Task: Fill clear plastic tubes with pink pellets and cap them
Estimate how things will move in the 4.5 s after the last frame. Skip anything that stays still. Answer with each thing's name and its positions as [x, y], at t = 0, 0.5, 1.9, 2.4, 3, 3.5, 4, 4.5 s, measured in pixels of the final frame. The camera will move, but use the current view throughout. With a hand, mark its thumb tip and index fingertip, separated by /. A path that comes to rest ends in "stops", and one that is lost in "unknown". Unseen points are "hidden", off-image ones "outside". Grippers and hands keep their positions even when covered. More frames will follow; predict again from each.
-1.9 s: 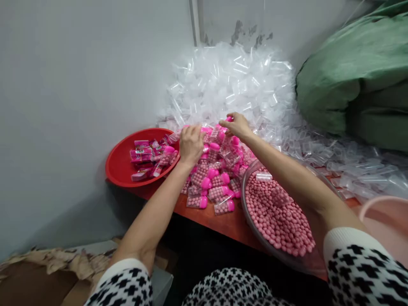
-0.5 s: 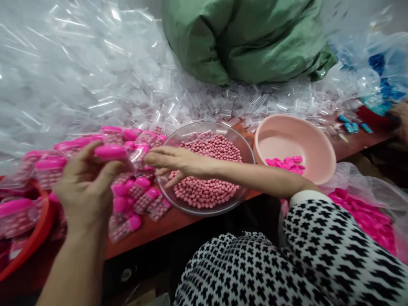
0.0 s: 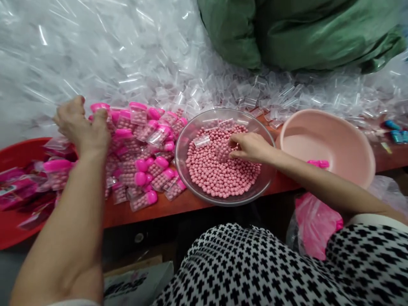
clear plastic tube: [223, 151] [228, 153] [229, 153] [228, 155] [231, 154] [227, 152] [227, 161] [228, 153]
pink plastic cap: hidden hidden [311, 143] [311, 140] [311, 146] [230, 143] [232, 154] [233, 149]
left hand: [109, 112]/[89, 98] [231, 157]/[229, 149] [236, 157]/[227, 147] [236, 155]/[225, 149] [235, 157]/[232, 148] [232, 161]/[234, 153] [225, 163]/[235, 163] [230, 157]/[233, 153]
right hand: [230, 154]/[230, 147] [232, 156]/[230, 146] [312, 149]/[312, 152] [311, 142]/[310, 139] [306, 148]/[309, 145] [233, 157]/[230, 153] [232, 167]/[241, 165] [234, 157]/[221, 142]

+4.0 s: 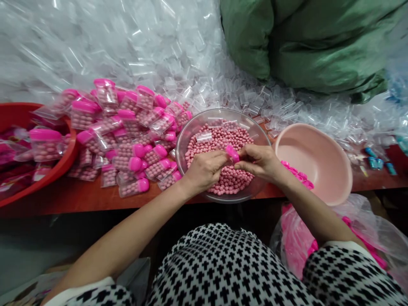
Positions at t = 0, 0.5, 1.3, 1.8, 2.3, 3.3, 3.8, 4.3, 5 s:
clear plastic tube: [227, 159] [229, 151] [200, 141] [123, 126] hidden hidden hidden hidden hidden
pink plastic cap: [233, 153] [235, 147] [202, 128] [123, 116] hidden hidden hidden hidden hidden
clear plastic tube: hidden hidden hidden [224, 147] [226, 149] [229, 148] [227, 152] [231, 158] [230, 154]
left hand: [225, 161]/[234, 162] [231, 155]/[234, 152] [201, 141]/[197, 135] [141, 132]/[141, 129] [191, 138]/[191, 127] [235, 147]/[235, 141] [236, 151]/[231, 147] [235, 159]/[232, 154] [239, 154]/[232, 147]
right hand: [232, 165]/[240, 164] [235, 156]/[226, 139] [207, 153]/[209, 108] [226, 149]/[225, 144] [226, 144]/[230, 146] [233, 148]/[236, 142] [232, 157]/[237, 153] [240, 166]/[239, 164] [303, 166]/[302, 160]

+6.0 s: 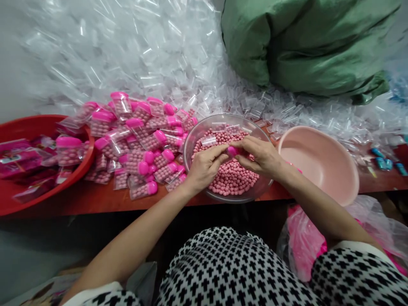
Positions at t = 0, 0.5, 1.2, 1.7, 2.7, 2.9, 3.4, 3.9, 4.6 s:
clear plastic tube: [227, 156] [227, 166] [224, 167] [230, 162] [120, 123] [101, 116] stops
pink plastic cap: [232, 150] [232, 163] [227, 163] [235, 158] [117, 114] [98, 106] stops
clear plastic tube: hidden hidden hidden hidden [227, 143] [224, 139] [228, 144] [241, 153] [237, 151]
left hand: [229, 155]/[235, 150] [226, 165]/[236, 159] [224, 166]/[231, 166] [228, 159]/[234, 155] unknown
right hand: [235, 155]/[229, 149] [236, 166]/[229, 162] [231, 167]/[224, 166] [240, 157]/[234, 151] [225, 143]/[223, 141] [223, 138]/[220, 136] [230, 149]/[231, 145] [245, 160]/[241, 150] [291, 161]/[286, 158]

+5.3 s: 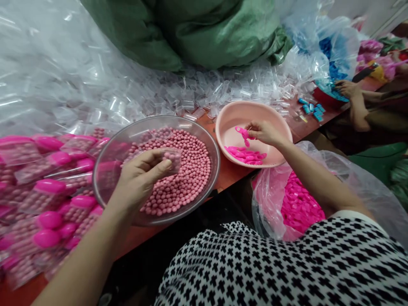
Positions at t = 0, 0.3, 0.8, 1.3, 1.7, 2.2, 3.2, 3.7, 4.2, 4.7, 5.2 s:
clear plastic tube: [170, 161] [190, 158] [167, 165] [154, 173] [158, 179] [142, 177] [11, 164] hidden hidden hidden hidden
pink plastic cap: [243, 133] [227, 127] [178, 159] [160, 166] [165, 172] [143, 167] outside outside hidden hidden hidden
clear plastic tube: [136, 160] [136, 160] [136, 160] [136, 160] [136, 160] [136, 160] [136, 160] [136, 160] [139, 149] [133, 143] [107, 153]
left hand: [176, 160]/[173, 153] [197, 156]/[194, 150] [170, 164]/[166, 157] [157, 176]/[158, 164] [160, 182]/[165, 170] [146, 178]/[154, 166] outside outside [139, 155]/[143, 152] [151, 152]/[139, 135] [133, 149]/[117, 147]
right hand: [246, 133]/[245, 134] [229, 132]/[233, 134] [180, 164]/[176, 155] [159, 171]/[155, 165] [161, 180]/[163, 178] [159, 165]/[158, 155] [147, 142]/[150, 129] [173, 140]/[172, 135] [178, 155]/[181, 153] [145, 132]/[148, 132] [159, 145]/[160, 142]

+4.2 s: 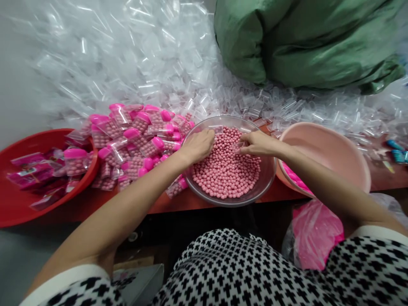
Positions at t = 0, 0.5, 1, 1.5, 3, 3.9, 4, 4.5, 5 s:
clear plastic tube: [211, 136] [213, 131] [200, 132] [214, 133] hidden hidden hidden [214, 157] [233, 156]
clear plastic tube: hidden hidden hidden [247, 113] [232, 154] hidden hidden hidden hidden
left hand: [211, 141]/[212, 140] [222, 142]/[219, 126] [219, 136]/[205, 130] [229, 139]/[217, 129] unknown
right hand: [239, 152]/[241, 151] [225, 125]/[226, 126] [225, 138]/[227, 136] [243, 116]/[241, 114] [224, 166]/[217, 137] unknown

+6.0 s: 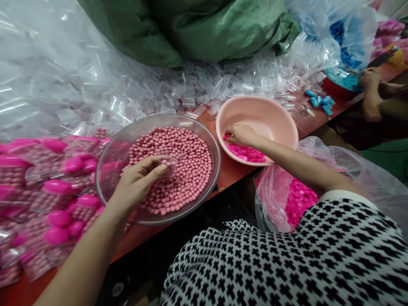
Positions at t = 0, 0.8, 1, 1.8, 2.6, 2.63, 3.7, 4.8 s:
clear plastic tube: [167, 165] [158, 167] [152, 170] [155, 174] [125, 161] [122, 161] [125, 167] hidden
pink plastic cap: [228, 138] [166, 156] [155, 160] [156, 164] [124, 152] [121, 151] [122, 157] hidden
left hand: [172, 165]/[171, 159] [157, 167]/[164, 156] [158, 169]/[165, 160] [153, 171]/[160, 160] [122, 158]/[123, 150] [119, 159]/[121, 151] [115, 167]/[121, 156] unknown
right hand: [228, 140]/[227, 138] [167, 165]/[166, 153] [157, 167]/[150, 153] [165, 167]/[159, 158] [98, 143]/[115, 153] [95, 143]/[112, 154] [110, 147]/[109, 165] [159, 172]/[160, 163]

